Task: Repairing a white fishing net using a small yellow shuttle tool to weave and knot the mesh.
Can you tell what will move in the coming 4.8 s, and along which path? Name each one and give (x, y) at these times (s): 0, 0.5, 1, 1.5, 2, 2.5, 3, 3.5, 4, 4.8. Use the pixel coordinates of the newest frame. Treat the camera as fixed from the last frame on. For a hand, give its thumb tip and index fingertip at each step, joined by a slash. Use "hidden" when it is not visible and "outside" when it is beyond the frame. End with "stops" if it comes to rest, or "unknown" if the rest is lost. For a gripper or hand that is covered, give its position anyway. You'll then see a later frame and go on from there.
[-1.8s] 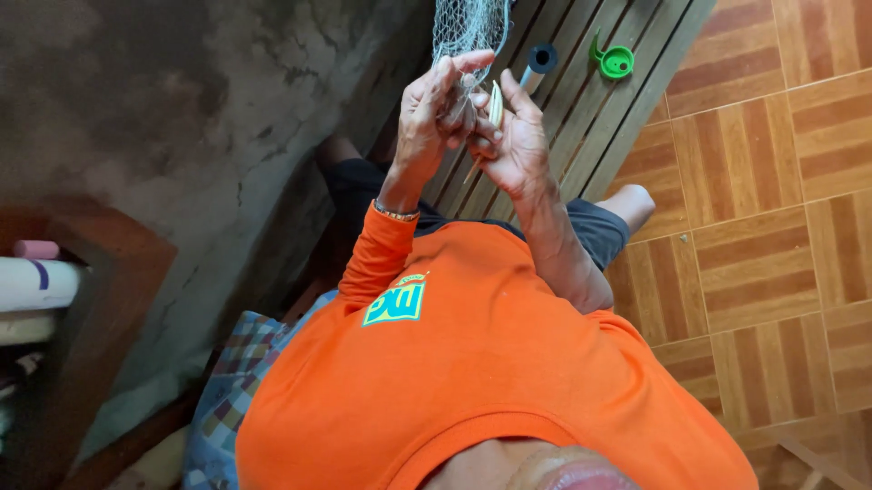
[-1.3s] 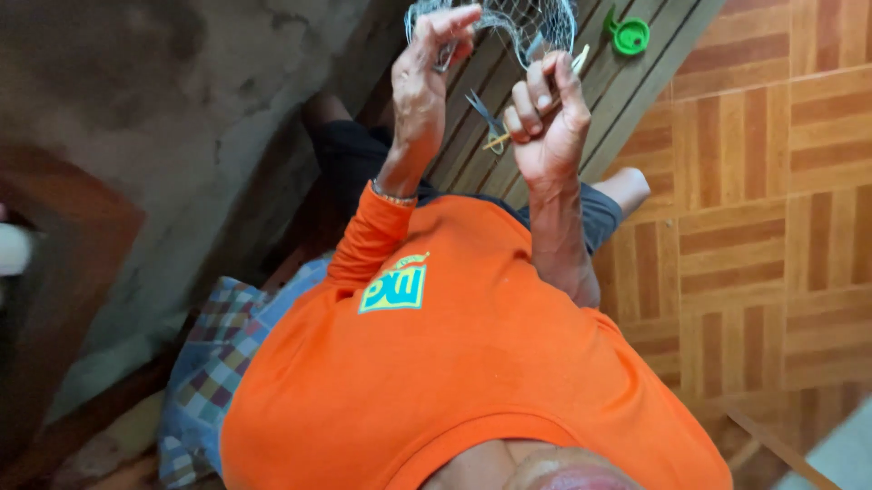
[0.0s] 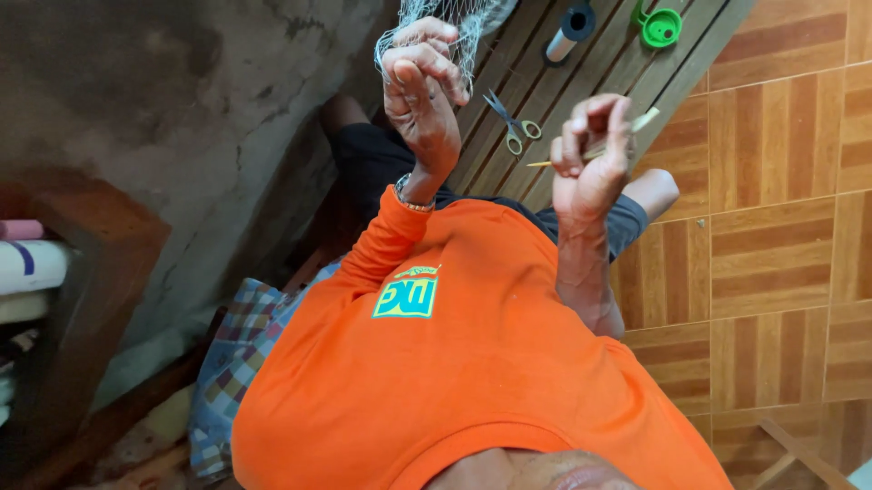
white fishing net: (443, 19) (485, 23) (469, 27) (479, 27) (471, 21) (464, 27) (454, 28) (427, 31) (433, 34) (410, 48)
yellow netting shuttle: (597, 147) (608, 167) (531, 216) (516, 201) (516, 203) (501, 206) (591, 153) (675, 156) (694, 117) (693, 138)
left hand: (402, 76)/(443, 72) (419, 88)/(444, 65) (410, 77)/(436, 70) (462, 54)/(453, 5) (422, 71)/(432, 64) (427, 73)/(441, 72) (445, 63)/(427, 72) (407, 50)/(404, 51) (399, 47)/(409, 25) (380, 42)/(385, 28)
right hand: (626, 109)/(598, 113) (577, 152)/(544, 148) (487, 205)/(475, 197) (482, 191)/(464, 177) (477, 190)/(463, 178) (470, 200)/(457, 190) (572, 147)/(551, 122) (745, 145)/(731, 99) (645, 146)/(656, 111) (688, 134)/(674, 96)

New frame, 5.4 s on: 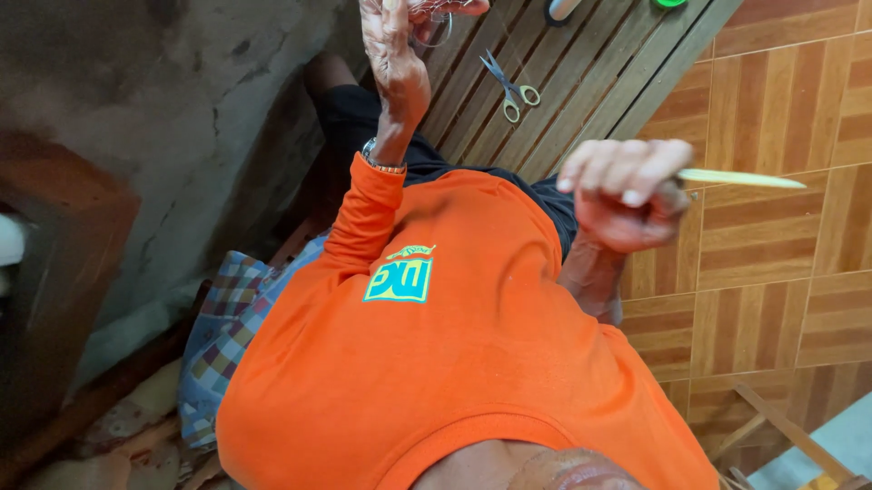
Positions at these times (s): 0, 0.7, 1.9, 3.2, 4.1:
white fishing net: (429, 10) (441, 17) (440, 6) outside outside
yellow netting shuttle: (708, 177) (534, 162) (504, 88) (496, 24) (506, 31)
left hand: (401, 9)/outside (414, 20)/outside (430, 19)/outside (425, 10)/(430, 5) (435, 21)/(442, 17)
right hand: (660, 184)/(641, 199) (514, 181)/(507, 203) (498, 99)/(478, 96) (507, 45)/(501, 27) (465, 36)/outside

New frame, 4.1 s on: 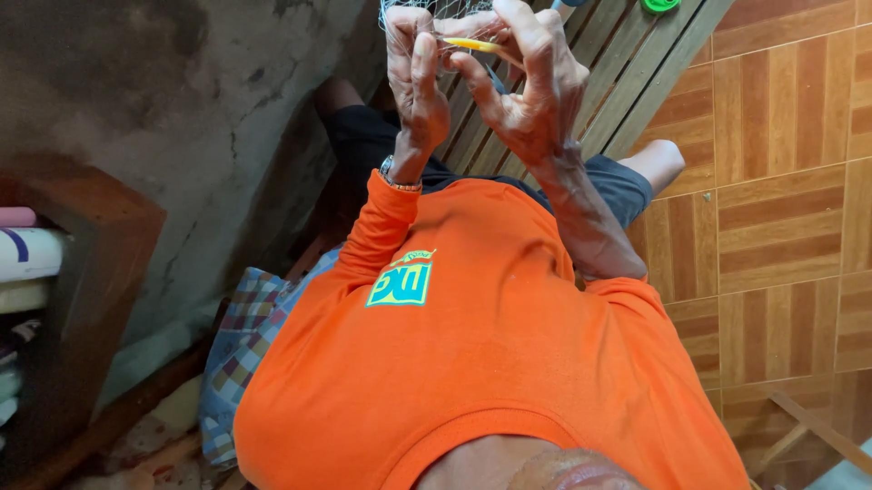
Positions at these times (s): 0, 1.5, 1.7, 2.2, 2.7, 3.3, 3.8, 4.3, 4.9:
white fishing net: (447, 11) (460, 23) (455, 24) (447, 24) (438, 18) (422, 5) outside outside outside
yellow netting shuttle: (490, 48) (604, 77) (667, 15) (592, 47) (598, 36) (501, 106) (525, 92) (477, 63) (487, 7)
left hand: (424, 43)/(431, 40) (420, 41)/(426, 34) (407, 51)/(415, 44) (397, 49)/(409, 45) (448, 45)/(405, 52) (467, 47)/(407, 52) (416, 38)/(398, 53) (428, 35)/(405, 51) (431, 32)/(407, 51)
right hand: (453, 55)/(504, 6) (724, 5)/outside outside (536, 56)/(541, 65) (540, 42)/(536, 54) (477, 116)/(470, 108) (488, 94)/(491, 92) (491, 58)/(480, 42) (515, 18)/outside

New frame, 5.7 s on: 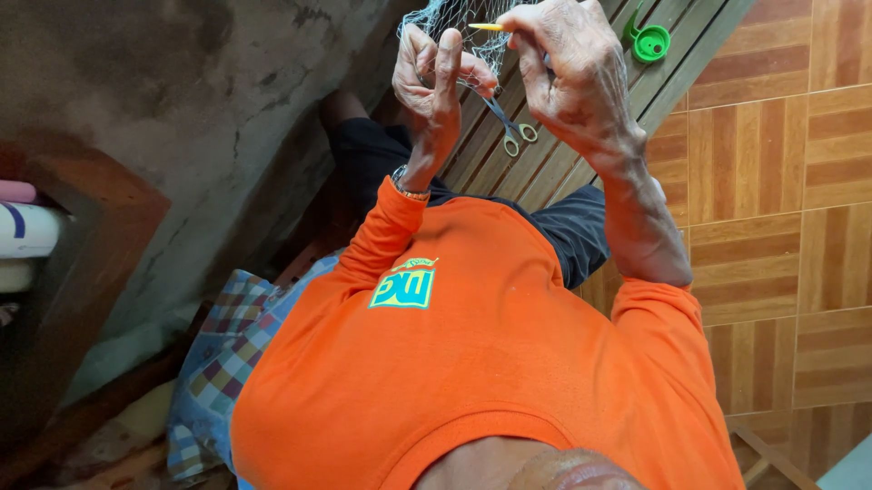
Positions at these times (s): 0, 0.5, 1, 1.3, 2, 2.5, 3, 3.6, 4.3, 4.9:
white fishing net: (461, 16) (466, 23) (467, 24) (463, 14) (494, 2) (494, 5) (482, 4) outside (491, 2) (486, 9)
yellow netting shuttle: (496, 27) (539, 12) (573, 33) (567, 53) (521, 98) (520, 101) (521, 106) (528, 109) (530, 106) (535, 104)
left hand: (450, 47)/(430, 66) (471, 56)/(432, 66) (439, 51)/(432, 67) (431, 50)/(443, 54) (414, 24)/outside (440, 23)/(446, 14) (432, 36)/(437, 32) (438, 48)/(442, 45) stops
right hand: (515, 38)/(504, 23) (553, 26)/outside (550, 26)/outside (547, 47)/(551, 46) (504, 101)/(502, 89) (501, 102)/(501, 92) (500, 106)/(502, 99) (509, 111)/(506, 99) (509, 105)/(508, 95) (530, 108)/(538, 91)

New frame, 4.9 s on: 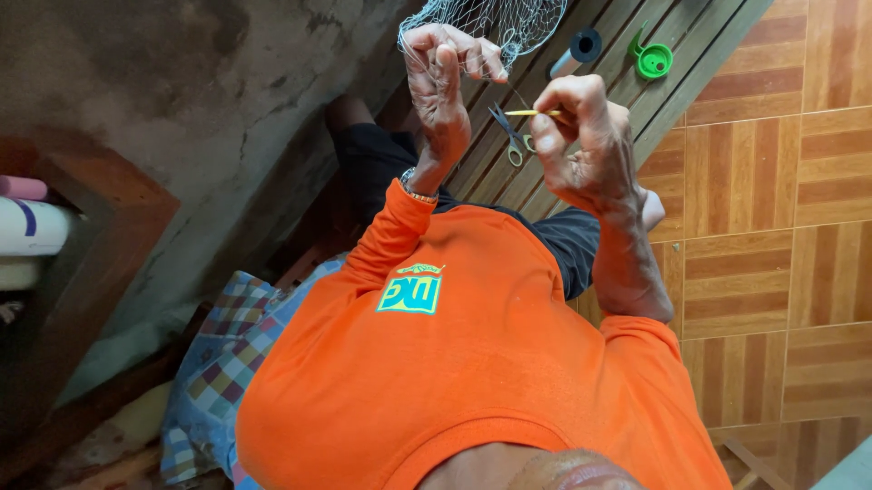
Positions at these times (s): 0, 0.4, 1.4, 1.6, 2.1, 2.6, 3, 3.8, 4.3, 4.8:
white fishing net: (497, 19) (490, 26) (484, 29) (469, 25) (459, 20) (456, 20) (451, 12) (468, 30) stops
yellow netting shuttle: (542, 113) (548, 76) (488, 16) (487, 19) (485, 27) (487, 54) (472, 72) (618, 149) (515, 60) (490, 51)
left hand: (446, 59)/(451, 52) (445, 55)/(452, 50) (433, 45)/(440, 41) (435, 44)/(440, 38) (434, 41)/(438, 34) (441, 43)/(441, 36) (451, 31)/(450, 13) (414, 44)/(416, 32) (419, 49)/(422, 40) (423, 60)/(428, 47)
right hand: (536, 117)/(546, 101) (544, 81)/(552, 58) (550, 12)/outside unknown

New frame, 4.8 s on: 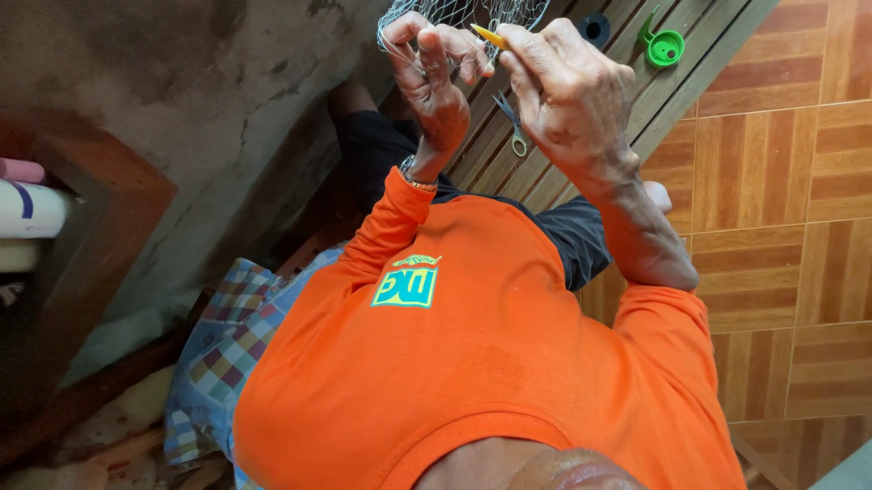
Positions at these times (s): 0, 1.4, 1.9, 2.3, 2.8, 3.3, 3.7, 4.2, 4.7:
white fishing net: (470, 15) (482, 18) (482, 21) (486, 18) (500, 11) (525, 8) outside outside outside
yellow netting shuttle: (496, 39) (645, 28) (551, 86) (557, 84) (551, 81) (540, 76) (550, 81) (532, 97) (536, 92)
left hand: (427, 48)/(432, 35) (420, 44)/(429, 44) (421, 44)/(429, 45) (424, 41)/(435, 40) (440, 25)/(447, 20) (469, 15)/(481, 16) (459, 19)/(464, 15) (464, 21)/(459, 6) (482, 7)/(489, 24)
right hand: (509, 56)/(503, 26) (584, 7)/(605, 3) (535, 98)/(539, 88) (536, 98)/(537, 93) (529, 96)/(531, 89) (520, 94)/(522, 86) (528, 98)/(529, 88) (519, 110)/(521, 97) (523, 103)/(527, 92)

